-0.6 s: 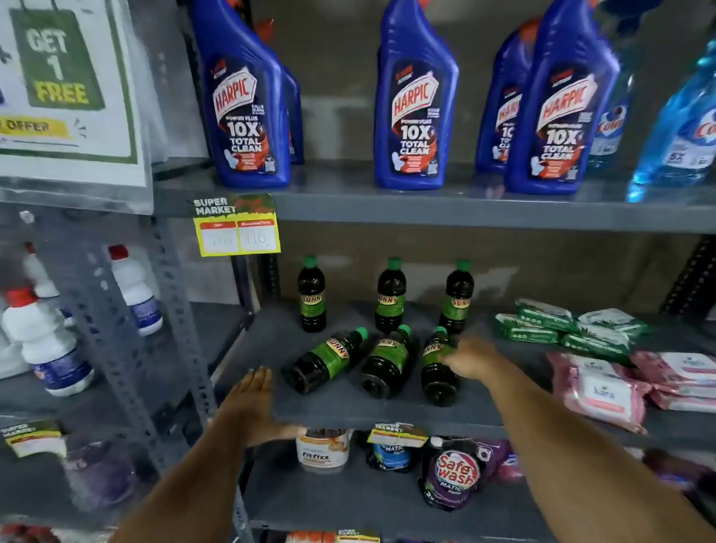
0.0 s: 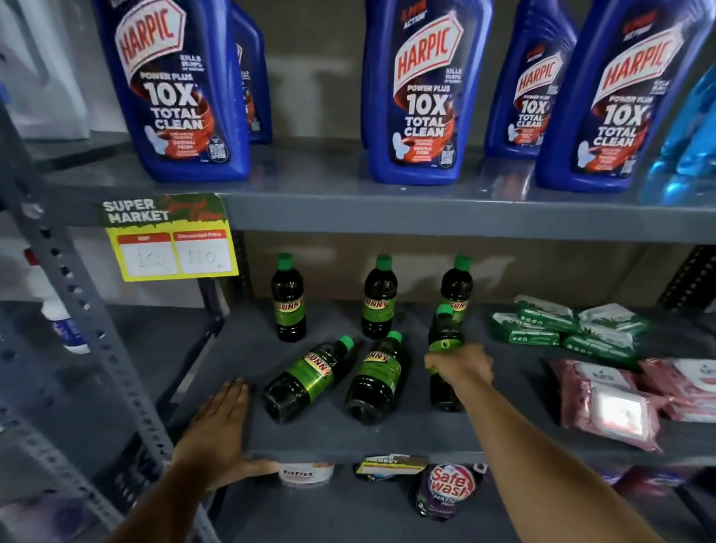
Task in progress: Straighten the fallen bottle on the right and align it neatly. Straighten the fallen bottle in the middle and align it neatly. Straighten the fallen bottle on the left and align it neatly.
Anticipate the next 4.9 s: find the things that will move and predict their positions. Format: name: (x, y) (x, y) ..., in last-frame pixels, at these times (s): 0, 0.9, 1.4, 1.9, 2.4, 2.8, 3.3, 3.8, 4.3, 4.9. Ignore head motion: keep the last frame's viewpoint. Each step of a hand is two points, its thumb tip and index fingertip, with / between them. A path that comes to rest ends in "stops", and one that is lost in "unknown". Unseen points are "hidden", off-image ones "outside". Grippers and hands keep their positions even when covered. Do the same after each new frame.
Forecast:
dark Sunny bottle with green cap: (445, 358) (472, 353) (474, 350) (474, 350) (474, 350) (474, 350) (474, 350) (474, 350) (474, 350) (466, 346)
dark Sunny bottle with green cap: (376, 377) (376, 377) (374, 382) (396, 346) stops
dark Sunny bottle with green cap: (308, 378) (308, 378) (308, 378) (308, 378) (308, 378) (306, 378) (307, 363) (290, 340) (287, 346) (287, 346)
right hand: (423, 364)/(456, 359) (435, 375)/(483, 361) (362, 355)/(389, 362) (372, 341)/(415, 318) (356, 363)/(416, 347) (300, 361)/(344, 351) (285, 344)/(336, 348) (255, 339)/(306, 312) (442, 369)/(497, 377) (449, 369)/(481, 345)

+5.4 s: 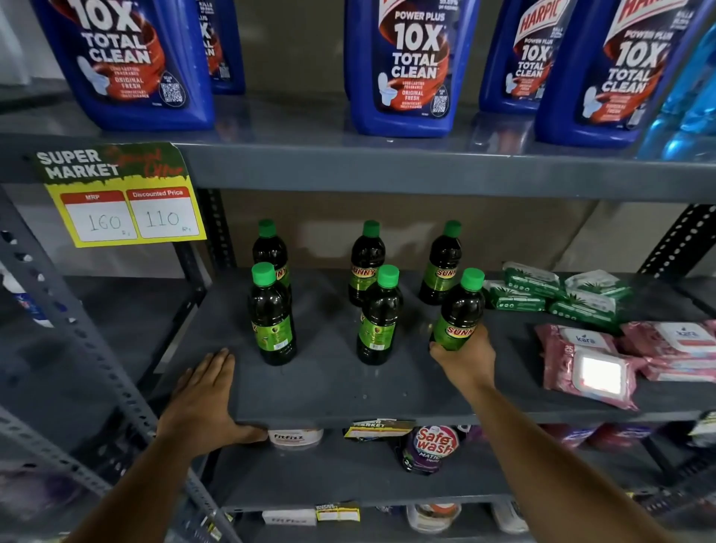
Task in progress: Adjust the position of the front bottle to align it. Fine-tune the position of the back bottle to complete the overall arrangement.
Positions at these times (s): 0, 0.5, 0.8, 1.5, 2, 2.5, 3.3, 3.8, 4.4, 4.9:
dark Sunny bottle with green cap: (459, 316) (472, 348) (475, 357) stops
dark Sunny bottle with green cap: (379, 317) (379, 317) (379, 317) (381, 311) (379, 320) (382, 356) stops
dark Sunny bottle with green cap: (271, 317) (271, 317) (271, 317) (271, 317) (271, 317) (271, 317) (267, 313) (263, 338) (251, 365) (248, 362)
right hand: (431, 349)/(456, 332) (443, 384)/(468, 362) (439, 398)/(479, 359) (360, 336)/(392, 310) (354, 356)/(383, 332) (350, 395)/(411, 362) (247, 343)/(279, 308) (251, 379)/(264, 341) (242, 407)/(256, 358) (413, 378)/(465, 370)

